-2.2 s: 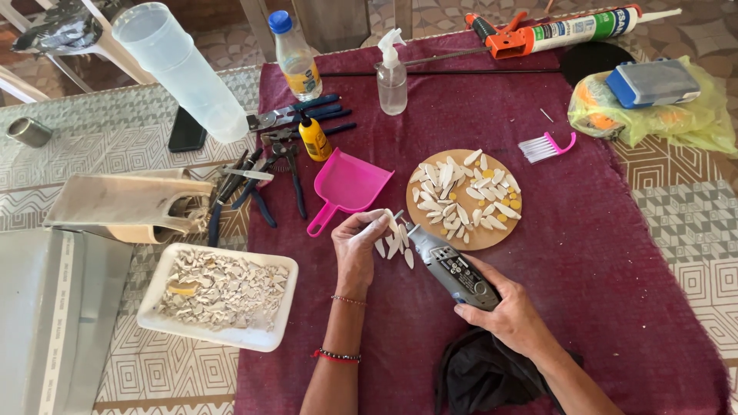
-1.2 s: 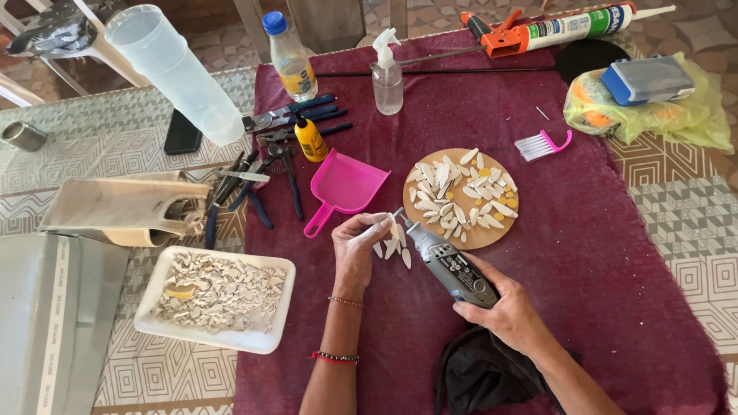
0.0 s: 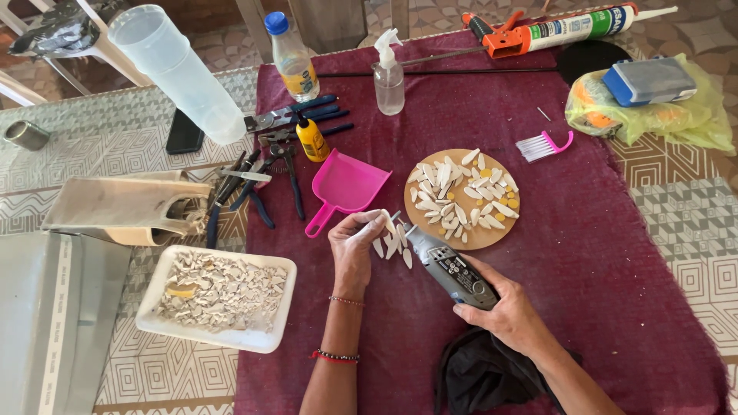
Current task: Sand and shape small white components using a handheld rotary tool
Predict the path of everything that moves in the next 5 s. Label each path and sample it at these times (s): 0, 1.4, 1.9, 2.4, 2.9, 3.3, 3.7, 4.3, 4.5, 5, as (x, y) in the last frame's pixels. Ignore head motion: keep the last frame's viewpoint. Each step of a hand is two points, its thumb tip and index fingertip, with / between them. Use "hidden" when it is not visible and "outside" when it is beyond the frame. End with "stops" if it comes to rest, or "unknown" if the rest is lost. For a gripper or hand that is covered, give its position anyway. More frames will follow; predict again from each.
left hand: (383, 218)/(380, 215) (399, 219)/(393, 215) (399, 220)/(395, 218) stops

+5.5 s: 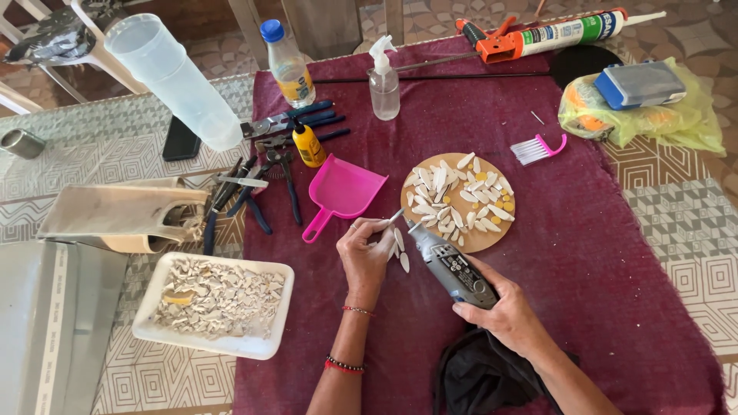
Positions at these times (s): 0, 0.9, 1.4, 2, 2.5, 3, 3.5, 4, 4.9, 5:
left hand: (390, 226)/(390, 228) (390, 228)/(391, 226) (388, 228)/(391, 226) (388, 221)/(389, 213) (391, 223)/(373, 221) (389, 226)/(374, 225) stops

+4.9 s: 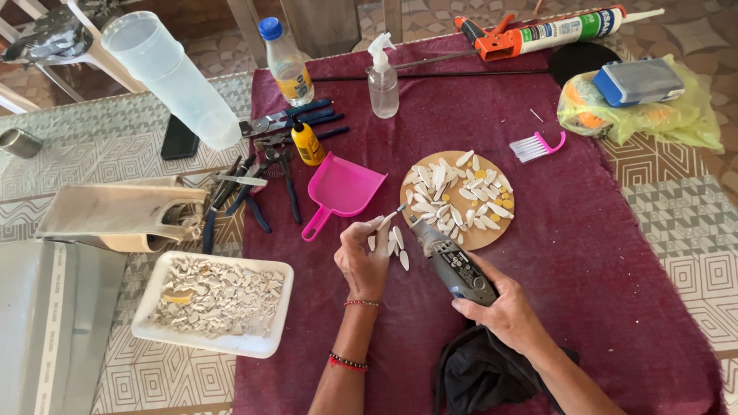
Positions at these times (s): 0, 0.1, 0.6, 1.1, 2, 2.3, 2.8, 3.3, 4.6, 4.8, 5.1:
left hand: (386, 224)/(372, 226) (387, 223)/(371, 225) (386, 223)/(372, 229) (390, 225)/(374, 227) (386, 226)/(363, 222) (384, 224)/(356, 219) (386, 226)/(358, 218) stops

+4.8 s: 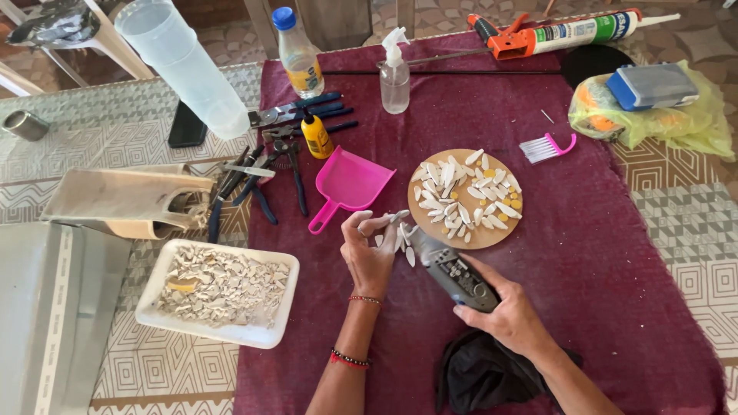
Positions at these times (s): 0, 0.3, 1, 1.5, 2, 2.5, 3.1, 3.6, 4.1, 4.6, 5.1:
gray handheld rotary tool: (453, 271) (455, 269) (455, 270) (485, 242) (450, 271) (451, 272) (453, 271) (454, 269) stops
small white petal-shaped piece: (399, 216) (399, 216) (399, 216) (382, 213) (392, 215) (395, 216) (393, 217) (395, 215) stops
left hand: (397, 222)/(370, 218) (397, 223)/(370, 217) (397, 223)/(369, 217) (382, 215)/(377, 219) (389, 220)/(385, 227) stops
right hand: (457, 311)/(459, 257) (459, 309)/(459, 256) (458, 308)/(461, 256) (475, 279)/(480, 251) (455, 310)/(459, 256) (454, 311)/(458, 256) (455, 311)/(458, 256) (457, 308)/(462, 257) stops

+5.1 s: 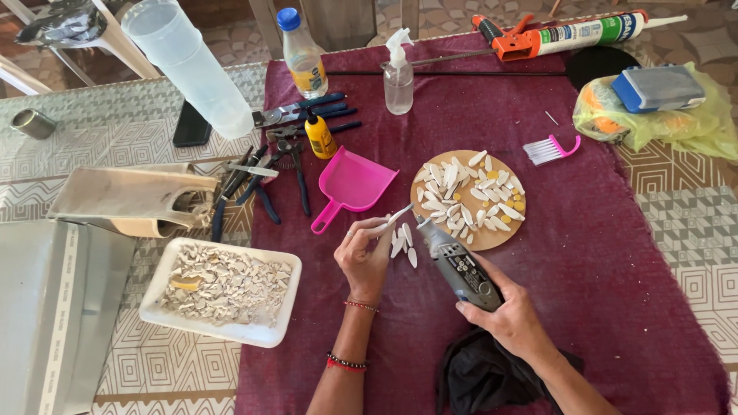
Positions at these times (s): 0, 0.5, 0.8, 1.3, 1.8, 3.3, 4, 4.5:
small white petal-shaped piece: (400, 213) (400, 213) (398, 216) (399, 216) (399, 216) (381, 218) (380, 216) (396, 216)
left hand: (394, 222)/(388, 230) (392, 223)/(389, 230) (395, 223)/(390, 231) (395, 224)/(390, 232) (395, 224)/(390, 232) (379, 220)/(362, 205) (387, 219)/(382, 213) (401, 225)/(402, 222)

